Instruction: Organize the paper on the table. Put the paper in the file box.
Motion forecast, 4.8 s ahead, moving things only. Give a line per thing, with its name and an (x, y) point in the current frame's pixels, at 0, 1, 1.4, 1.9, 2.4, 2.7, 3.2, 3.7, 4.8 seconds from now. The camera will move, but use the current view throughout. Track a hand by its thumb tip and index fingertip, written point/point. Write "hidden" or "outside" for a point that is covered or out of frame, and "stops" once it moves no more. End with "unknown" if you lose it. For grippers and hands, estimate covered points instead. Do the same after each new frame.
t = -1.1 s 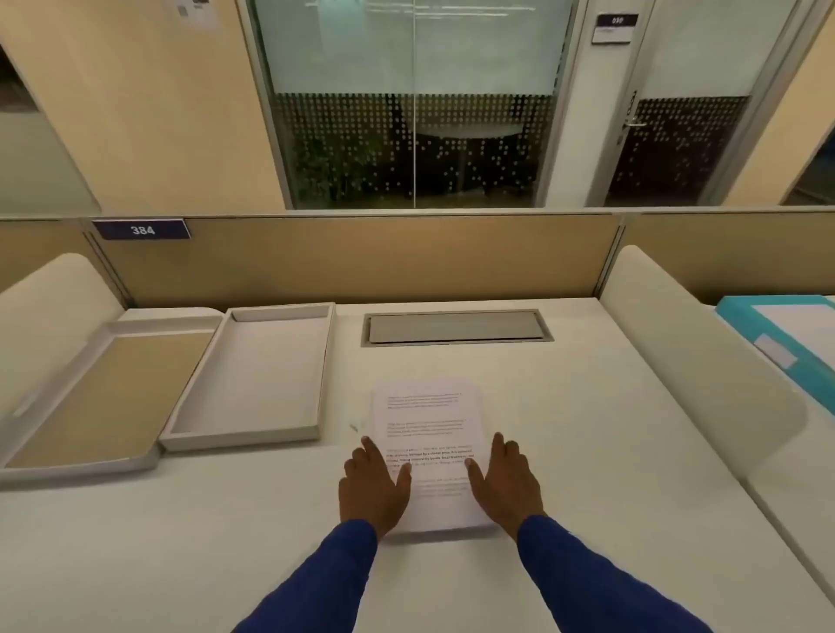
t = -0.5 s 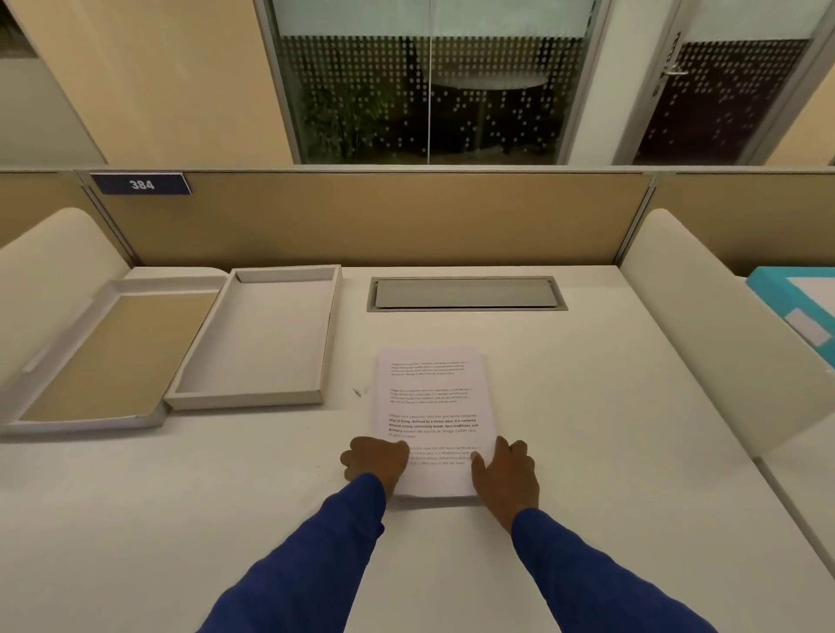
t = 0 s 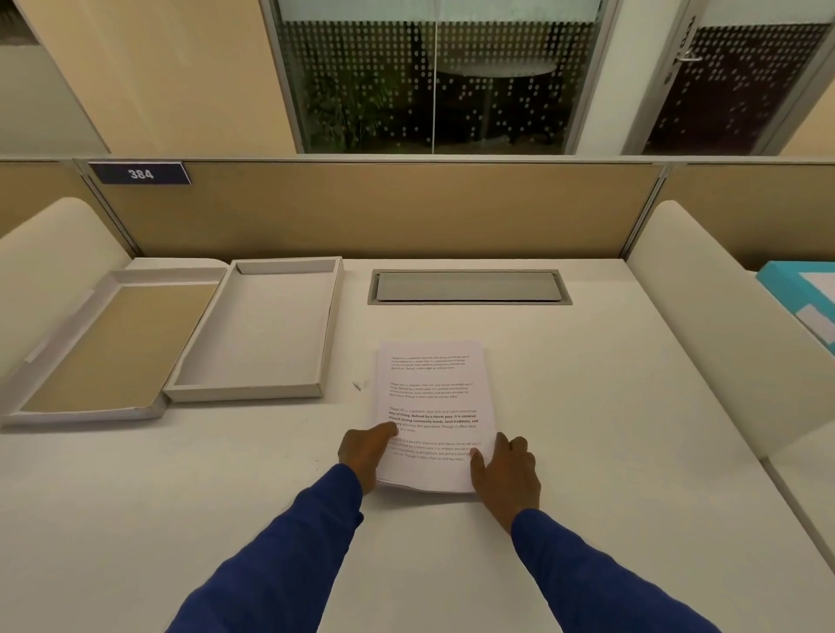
stack of printed white paper: (434, 412) (444, 400) (439, 366) (438, 377) (437, 364) (439, 368) (446, 383) (417, 368) (268, 321)
left hand: (396, 434)/(390, 439) (392, 423)/(396, 395) (384, 399)/(382, 370) (376, 330)/(387, 322) (412, 322)/(404, 307) (405, 357)/(395, 336) (411, 377)/(397, 355) (378, 384)/(369, 371) (244, 329)/(235, 328)
right hand: (477, 445)/(494, 443) (492, 380)/(490, 395) (483, 377)/(486, 351) (512, 324)/(506, 307) (464, 332)/(480, 302) (475, 360)/(482, 337) (479, 379)/(487, 355) (449, 377)/(455, 360) (291, 325)/(299, 324)

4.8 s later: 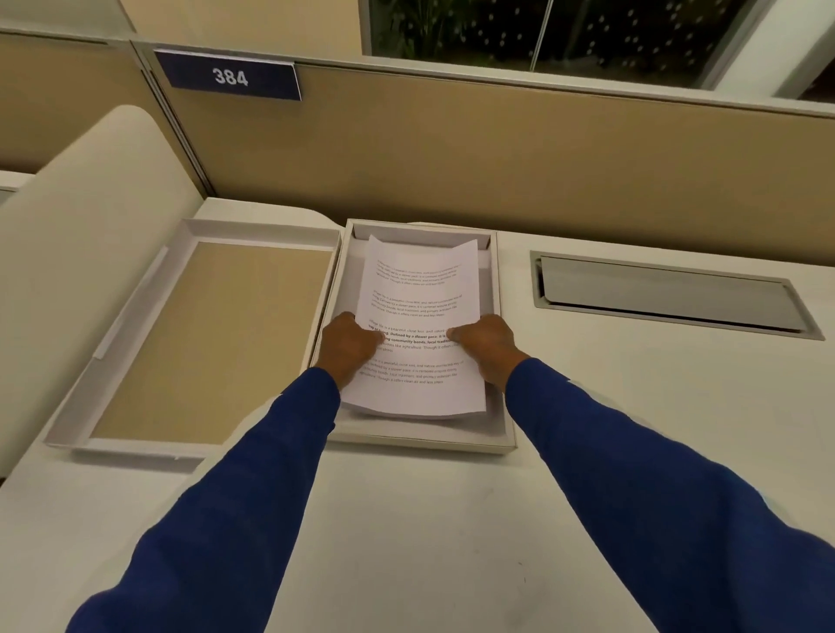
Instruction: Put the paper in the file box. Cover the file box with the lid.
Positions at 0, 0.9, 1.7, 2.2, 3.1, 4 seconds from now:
green and white file box lid: (209, 337) (209, 337) (232, 233) (411, 307) (413, 322) (413, 332)
left hand: (382, 333)/(366, 328) (224, 411)/(142, 415) (274, 377)/(172, 348) (362, 421)/(374, 380) (329, 380)/(282, 354) (338, 401)/(307, 371)
right hand: (447, 335)/(455, 333) (496, 369)/(507, 350) (491, 379)/(505, 359) (553, 335)/(518, 343) (499, 398)/(520, 368) (477, 427)/(512, 381)

